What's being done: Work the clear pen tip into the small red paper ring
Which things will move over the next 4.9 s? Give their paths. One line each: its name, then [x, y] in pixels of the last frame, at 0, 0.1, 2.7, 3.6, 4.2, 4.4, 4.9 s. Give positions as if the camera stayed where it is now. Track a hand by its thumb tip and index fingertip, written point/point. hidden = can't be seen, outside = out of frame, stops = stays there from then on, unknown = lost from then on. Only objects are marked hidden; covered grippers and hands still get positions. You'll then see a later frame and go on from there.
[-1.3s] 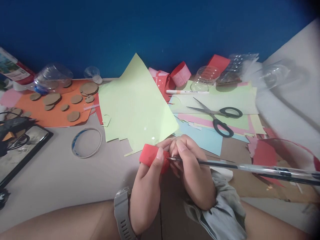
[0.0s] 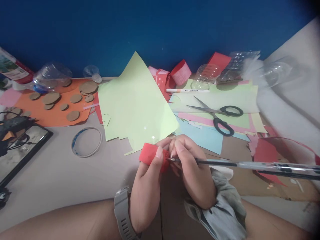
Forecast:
clear pen with black cap: [243, 165] [243, 167] [245, 176] [243, 170] [243, 167] [242, 165] [246, 170]
right hand: [171, 140]/[174, 160] [171, 140]/[174, 159] [168, 143]/[176, 162] [168, 142]/[177, 161] [165, 143]/[175, 162] stops

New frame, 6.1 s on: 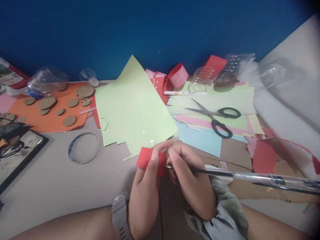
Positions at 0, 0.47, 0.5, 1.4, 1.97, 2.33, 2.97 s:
right hand: [164, 149]/[175, 171] [165, 150]/[174, 171] [166, 150]/[174, 171] [179, 142]/[173, 167] [168, 140]/[174, 163] [169, 140]/[171, 162] [164, 141]/[170, 163]

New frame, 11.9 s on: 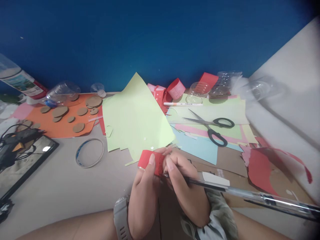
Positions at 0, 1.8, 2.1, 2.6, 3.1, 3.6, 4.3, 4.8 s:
clear pen with black cap: [240, 193] [229, 171] [229, 171] [229, 172] [228, 172] [227, 172] [225, 169] [228, 172]
right hand: [165, 157]/[170, 178] [178, 140]/[174, 161] [172, 140]/[175, 161] [171, 139]/[174, 160] [172, 138]/[174, 160] [172, 139]/[173, 160] stops

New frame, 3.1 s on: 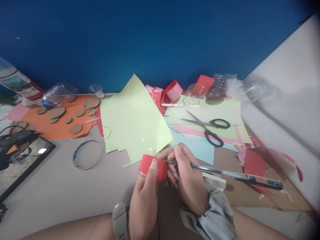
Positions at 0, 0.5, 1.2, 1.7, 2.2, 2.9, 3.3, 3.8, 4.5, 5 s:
left hand: [158, 154]/[165, 154] [157, 154]/[167, 151] [157, 154]/[168, 149] [156, 154]/[166, 149] [156, 155]/[167, 149] [158, 154]/[170, 148] [155, 155]/[165, 150] unknown
right hand: [170, 140]/[172, 161] [170, 141]/[171, 161] [169, 141]/[172, 162] [168, 142]/[172, 163] [167, 143]/[172, 163] [169, 141]/[173, 163] [166, 143]/[173, 163] stops

